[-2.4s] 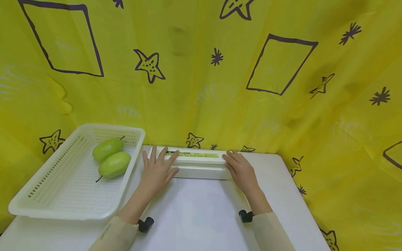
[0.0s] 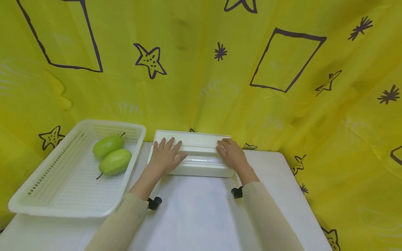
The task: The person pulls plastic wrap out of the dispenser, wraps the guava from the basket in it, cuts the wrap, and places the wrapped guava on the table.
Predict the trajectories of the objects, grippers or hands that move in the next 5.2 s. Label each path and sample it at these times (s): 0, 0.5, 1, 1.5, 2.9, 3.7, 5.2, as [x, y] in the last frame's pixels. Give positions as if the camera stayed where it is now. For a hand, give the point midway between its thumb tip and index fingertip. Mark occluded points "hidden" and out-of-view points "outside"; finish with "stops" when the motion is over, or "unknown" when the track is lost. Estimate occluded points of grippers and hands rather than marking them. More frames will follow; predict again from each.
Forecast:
left hand: [186, 149] [177, 158] [175, 158] [172, 159] [171, 158] [171, 157] [171, 154]
right hand: [221, 144] [227, 158] [225, 158] [218, 159] stops

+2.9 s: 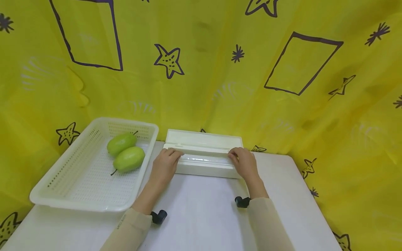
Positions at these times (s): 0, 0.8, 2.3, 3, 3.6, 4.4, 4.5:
left hand: [184, 157] [184, 156] [184, 153] [183, 151] [184, 150] [177, 150] [178, 148]
right hand: [231, 156] [229, 158] [229, 158] [235, 158] [242, 154] [244, 150] [245, 150]

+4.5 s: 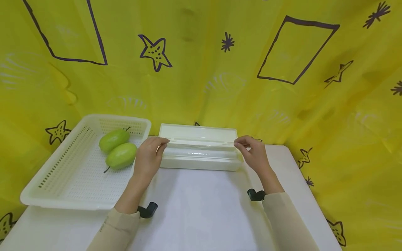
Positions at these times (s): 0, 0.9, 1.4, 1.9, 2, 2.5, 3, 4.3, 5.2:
clear plastic wrap: [200, 149] [201, 146] [200, 145] [200, 146] [200, 146] [201, 146] [202, 147] [204, 155] [204, 158]
left hand: [170, 144] [169, 140] [166, 139] [166, 140] [166, 139] [166, 139] [171, 142] [172, 166] [166, 168]
right hand: [238, 144] [242, 140] [242, 138] [244, 139] [244, 139] [246, 139] [249, 139] [257, 152] [261, 157]

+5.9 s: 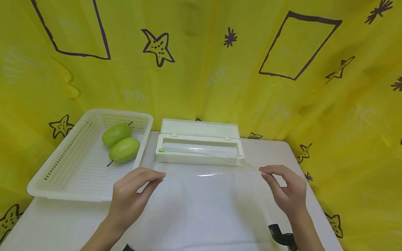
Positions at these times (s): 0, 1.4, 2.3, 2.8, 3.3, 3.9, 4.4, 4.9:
clear plastic wrap: [206, 165] [203, 189] [207, 177] [207, 181] [204, 191] [201, 195] stops
left hand: [164, 180] [163, 222] [158, 200] [156, 208] [154, 222] [162, 238] [164, 250] [162, 246]
right hand: [266, 171] [256, 217] [273, 189] [279, 198] [268, 213] [250, 232] [244, 241] [239, 243]

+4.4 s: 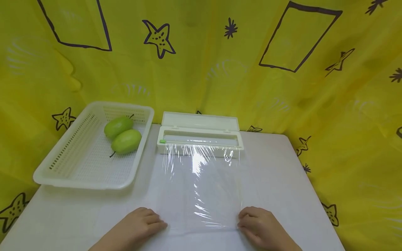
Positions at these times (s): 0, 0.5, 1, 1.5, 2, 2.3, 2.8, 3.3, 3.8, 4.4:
clear plastic wrap: [201, 187] [200, 187] [199, 186] [198, 186] [193, 196] stops
green guava with stem: [126, 142] [126, 142] [126, 142] [126, 142] [126, 142] [126, 142] [126, 142] [123, 143] [117, 152] [112, 152]
left hand: [166, 237] [164, 233] [163, 235] [163, 230] [146, 190] [125, 159] [114, 144] [120, 146] [118, 150] [115, 152]
right hand: [243, 229] [238, 230] [238, 228] [239, 225] [218, 199] [185, 168] [150, 136] [132, 138] [128, 148] [122, 151]

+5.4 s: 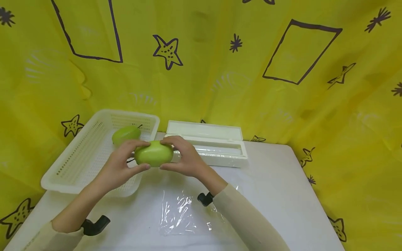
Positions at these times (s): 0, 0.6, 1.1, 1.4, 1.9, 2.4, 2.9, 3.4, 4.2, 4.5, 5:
clear plastic wrap: [195, 197] [195, 197] [195, 197] [195, 197] [195, 197] [195, 197] [195, 197] [195, 197] [213, 204] [207, 202] [208, 203]
green guava with stem: [154, 153] [177, 169] [194, 182] [202, 190] [205, 200] [206, 192] stops
left hand: [151, 156] [176, 173] [193, 184] [200, 192] [202, 200] [205, 193] [207, 191] [211, 190] [207, 197] [201, 230] [197, 221]
right hand: [162, 155] [187, 173] [203, 185] [210, 193] [213, 202] [215, 196] [214, 194] [223, 210] [225, 227] [225, 223] [222, 217]

